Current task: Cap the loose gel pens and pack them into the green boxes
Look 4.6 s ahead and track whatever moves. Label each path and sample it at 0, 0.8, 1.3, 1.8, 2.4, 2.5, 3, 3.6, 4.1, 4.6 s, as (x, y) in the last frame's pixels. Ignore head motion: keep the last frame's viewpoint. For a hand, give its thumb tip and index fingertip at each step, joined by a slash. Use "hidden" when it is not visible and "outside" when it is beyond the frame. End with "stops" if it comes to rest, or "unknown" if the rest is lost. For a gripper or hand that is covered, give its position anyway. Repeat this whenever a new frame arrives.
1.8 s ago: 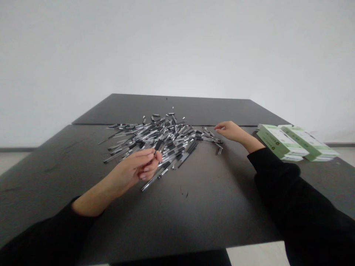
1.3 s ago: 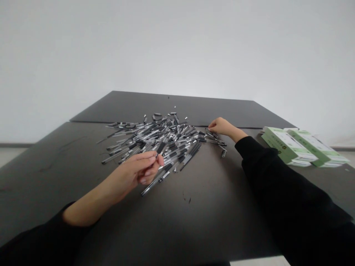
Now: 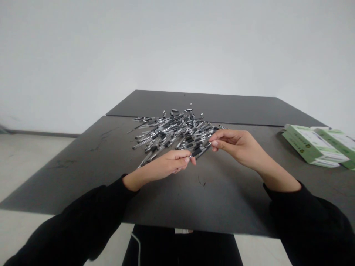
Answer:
clear gel pen with black grip: (186, 156) (185, 157) (185, 158) (184, 159) (185, 159) (184, 164) stops
small silver pen tip: (210, 142) (207, 150) (203, 150) (201, 151) stops
left hand: (192, 159)/(195, 166) (192, 161)/(194, 166) (194, 158)/(192, 158) (194, 154)/(190, 164) (195, 158)/(190, 159) (194, 152)/(196, 165) (196, 157)/(196, 169) (198, 162)/(194, 166) (197, 161)/(193, 168) (195, 158)/(193, 165)
right hand: (210, 143)/(210, 144) (208, 151)/(208, 153) (203, 150)/(204, 150) (200, 150)/(201, 150) (200, 151)/(201, 152) (200, 152)/(201, 154) (199, 152)/(202, 156) (198, 152)/(204, 156) (198, 151)/(205, 155) (200, 150)/(206, 154)

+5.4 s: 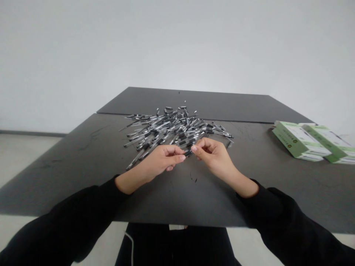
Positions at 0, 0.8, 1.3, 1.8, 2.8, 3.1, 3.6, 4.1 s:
clear gel pen with black grip: (177, 158) (176, 160) (176, 160) (175, 161) (179, 162) (180, 162) (182, 163) (191, 157)
small silver pen tip: (192, 149) (193, 149) (192, 151) (194, 152) (199, 156) (200, 156) hidden hidden
clear pen cap with black clip: (229, 145) (229, 145) (229, 145) (230, 146) (208, 152) (210, 152) (201, 160) (208, 151)
left hand: (189, 158)/(182, 160) (186, 157)/(183, 159) (187, 157)/(182, 159) (187, 156)/(182, 159) (187, 161)/(186, 165) (187, 162)/(187, 164) (189, 165)/(187, 167) (194, 161)/(188, 167)
right hand: (189, 147)/(198, 154) (192, 151)/(191, 147) (189, 150)/(191, 152) (233, 145)/(228, 144) (207, 153)/(199, 153) (207, 152)/(203, 153) (199, 162)/(198, 160) (200, 159)/(195, 157)

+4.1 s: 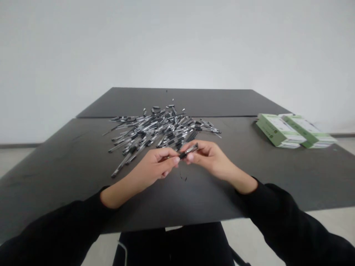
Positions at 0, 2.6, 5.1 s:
clear gel pen with black grip: (177, 157) hidden (252, 138)
clear pen cap with black clip: (192, 149) hidden (248, 130)
flat green and white pen box: (280, 127) (290, 113) hidden
left hand: (180, 160)/(176, 166) (192, 176)/(187, 187) (193, 177)/(188, 187)
right hand: (184, 158)/(181, 156) (307, 116)/(249, 121) unknown

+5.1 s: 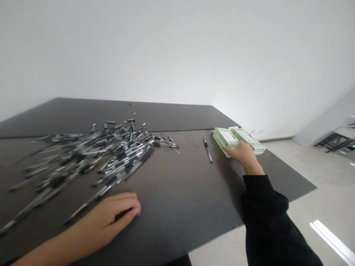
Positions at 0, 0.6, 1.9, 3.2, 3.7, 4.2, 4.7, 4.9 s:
clear gel pen with black grip: hidden hidden (96, 165) (101, 178) (103, 182) (101, 184) (103, 184) (105, 187)
thin black ink refill: hidden hidden (135, 168) (158, 165) (162, 164) (160, 165) (159, 166) (163, 158)
thin black ink refill: hidden hidden (84, 194) (134, 180) (140, 179) (135, 180) (146, 178) (146, 178)
left hand: (139, 207)/(134, 222) (129, 195)/(130, 206) (97, 154)/(106, 166) (106, 159)/(105, 178) (109, 161)/(107, 179) (108, 162)/(105, 181) (109, 164)/(107, 182) (114, 171)/(110, 190)

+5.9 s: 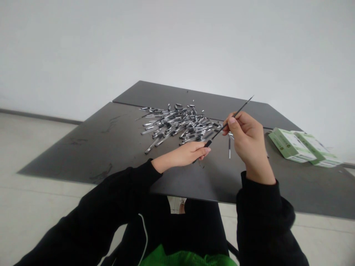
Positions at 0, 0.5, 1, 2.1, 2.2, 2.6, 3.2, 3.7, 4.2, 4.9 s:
clear gel pen with black grip: (202, 152) (200, 145) (195, 141) (189, 137) (189, 138) (190, 138) (193, 139) (194, 143) (194, 145) (194, 146)
thin black ink refill: (231, 118) (200, 143) (196, 139) hidden hidden hidden hidden hidden hidden hidden
small silver pen tip: hidden hidden hidden hidden hidden (192, 151) (207, 138) (217, 136) (215, 138) (215, 139)
left hand: (211, 149)/(203, 158) (209, 139)/(202, 151) (204, 133)/(200, 144) (197, 129)/(195, 140) (197, 129)/(195, 140) (198, 132)/(195, 142) (201, 138)/(202, 144) (203, 144)/(203, 151) (204, 146)/(202, 152) (204, 147)/(203, 154)
right hand: (228, 116)/(226, 126) (230, 132)/(223, 125) (236, 146)/(234, 140) (196, 150)/(193, 150) (196, 150)/(193, 151) (193, 152)/(193, 152) (207, 138)/(208, 140) (216, 138)/(216, 135) stops

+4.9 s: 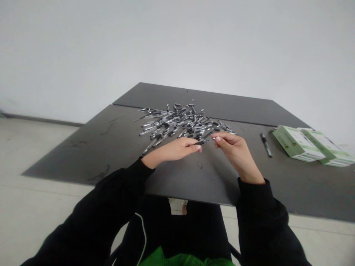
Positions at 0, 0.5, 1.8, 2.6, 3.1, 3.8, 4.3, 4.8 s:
clear gel pen with black grip: (191, 146) (192, 147) (190, 153) (192, 144) (183, 143) (181, 138) (180, 139) (187, 140)
small silver pen tip: (212, 138) (207, 143) (205, 144) (205, 142) (194, 135) hidden hidden hidden
clear pen cap with black clip: hidden hidden hidden hidden hidden (225, 126) (225, 125) (218, 117)
left hand: (201, 147)/(200, 154) (201, 149)/(200, 155) (201, 136)/(202, 151) (202, 146)/(199, 154) (192, 134)/(192, 142) (190, 132)/(189, 140) (190, 132)/(188, 140) (197, 138)/(196, 147)
right hand: (215, 138)/(212, 135) (208, 143)/(205, 141) (203, 142)/(205, 145) (205, 139)/(207, 143) (244, 133)/(241, 132) (228, 126)/(226, 127) (226, 127)/(222, 127) (219, 115)/(216, 109)

